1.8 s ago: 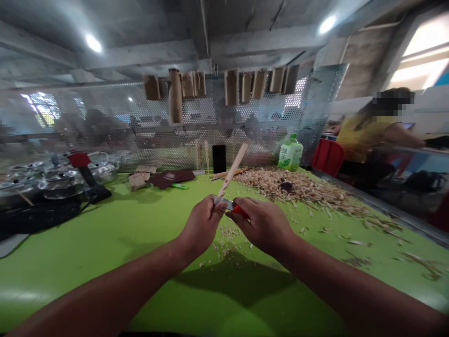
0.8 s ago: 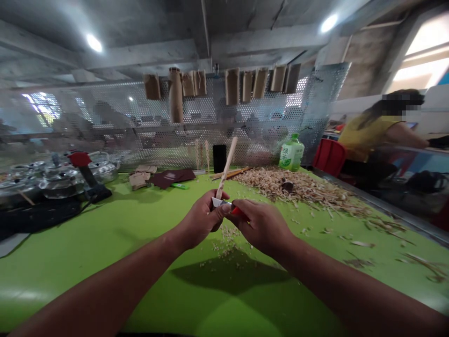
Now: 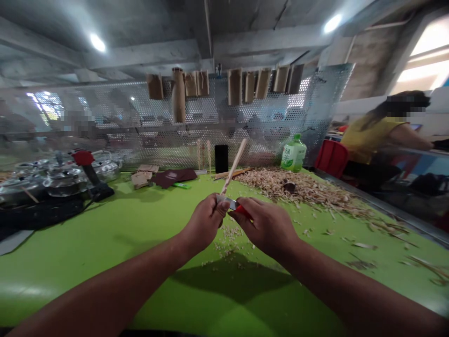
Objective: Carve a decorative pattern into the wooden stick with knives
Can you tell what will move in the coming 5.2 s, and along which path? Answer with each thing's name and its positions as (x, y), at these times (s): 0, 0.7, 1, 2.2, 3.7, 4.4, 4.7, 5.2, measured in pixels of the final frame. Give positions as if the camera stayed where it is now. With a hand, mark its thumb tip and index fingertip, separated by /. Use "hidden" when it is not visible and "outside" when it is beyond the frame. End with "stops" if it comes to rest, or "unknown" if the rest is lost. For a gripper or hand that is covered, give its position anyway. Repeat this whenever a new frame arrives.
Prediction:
carved wooden stick: (231, 173) (222, 176) (221, 170) (229, 170) (233, 175) (234, 172) stops
red utility knife: (240, 209) (249, 196) (246, 199) (239, 209) stops
left hand: (230, 201)/(225, 210) (222, 204)/(228, 191) (219, 200)/(227, 186) (231, 202)/(227, 203) (229, 201)/(225, 207) (229, 201)/(230, 198) (228, 200)/(225, 208) (229, 201)/(230, 194)
right hand: (233, 213)/(238, 211) (240, 199)/(244, 201) (238, 203)/(240, 202) (233, 213)/(235, 207) (234, 214)/(237, 211) (234, 213)/(238, 217) stops

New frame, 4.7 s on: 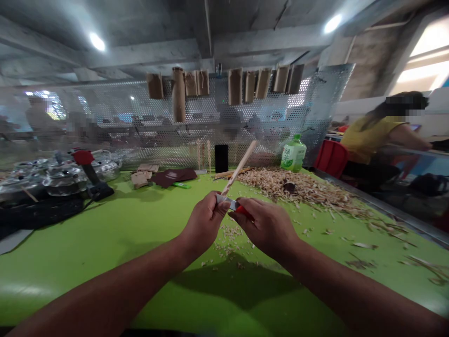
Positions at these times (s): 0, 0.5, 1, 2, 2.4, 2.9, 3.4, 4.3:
red utility knife: (240, 209) (240, 208) (240, 208) (240, 208) (239, 209) (241, 205) (259, 193) (277, 180)
left hand: (228, 200)/(225, 207) (230, 201)/(230, 194) (229, 200)/(227, 205) (230, 200)/(230, 195) (229, 201)/(228, 201) (231, 199)/(229, 205) (226, 201)/(216, 208) (217, 189)/(216, 187)
right hand: (235, 212)/(238, 212) (234, 213)/(238, 214) (234, 212)/(239, 213) (233, 213)/(241, 217) (234, 213)/(239, 215) (235, 208)/(240, 209) (245, 193)/(250, 190) (262, 172)/(267, 179)

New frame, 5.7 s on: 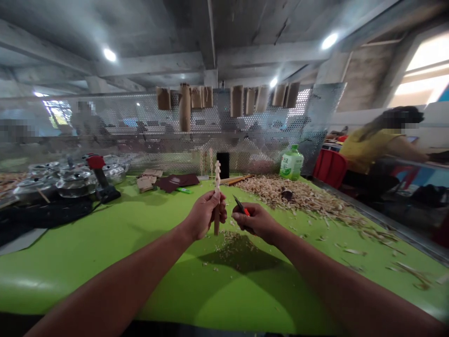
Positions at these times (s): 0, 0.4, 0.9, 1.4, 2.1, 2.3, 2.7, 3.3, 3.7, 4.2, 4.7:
carved wooden stick: (217, 198) (222, 196) (228, 203) stops
red utility knife: (245, 212) (249, 205) (249, 206) (251, 204) (247, 207) (248, 209) (247, 209) (249, 204) stops
left hand: (221, 193)/(224, 200) (231, 203)/(228, 201) (233, 206)/(233, 213) (236, 211)/(236, 216) (235, 215)/(233, 224) (234, 215)/(231, 226) (234, 216)/(230, 226) (233, 210)/(233, 218) (235, 211)/(234, 220) (234, 212)/(229, 224) (232, 208)/(229, 221)
right hand: (232, 215)/(236, 221) (241, 201)/(244, 205) (242, 200)/(249, 213) (242, 200)/(251, 211) (237, 203)/(249, 216) (236, 203)/(249, 217) (234, 204)/(246, 219) (240, 200)/(253, 214) stops

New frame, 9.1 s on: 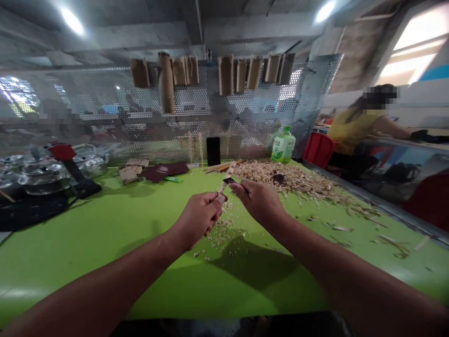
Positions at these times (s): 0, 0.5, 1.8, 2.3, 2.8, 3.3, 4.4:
left hand: (225, 198)/(221, 212) (224, 202)/(217, 217) (223, 204)/(215, 217) (227, 204)/(222, 217) (221, 196)/(226, 201) (223, 198)/(221, 213) (223, 203)/(217, 216)
right hand: (231, 186)/(244, 199) (229, 188)/(243, 201) (226, 190)/(242, 202) (225, 188)/(237, 204) (232, 183)/(245, 197) (231, 185)/(244, 199) (225, 191)/(239, 203)

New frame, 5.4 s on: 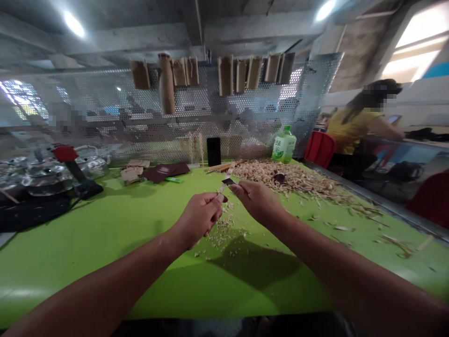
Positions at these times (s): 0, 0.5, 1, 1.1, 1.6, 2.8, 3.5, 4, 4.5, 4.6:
left hand: (223, 197)/(225, 210) (222, 203)/(216, 217) (224, 197)/(227, 205) (222, 195)/(228, 201) (223, 196)/(228, 203) (224, 197)/(226, 209) (224, 202)/(216, 216) stops
right hand: (231, 186)/(244, 200) (227, 190)/(240, 203) (237, 178)/(246, 195) (236, 181)/(246, 196) (234, 184)/(246, 198) (233, 184)/(246, 197) (231, 187)/(243, 201) stops

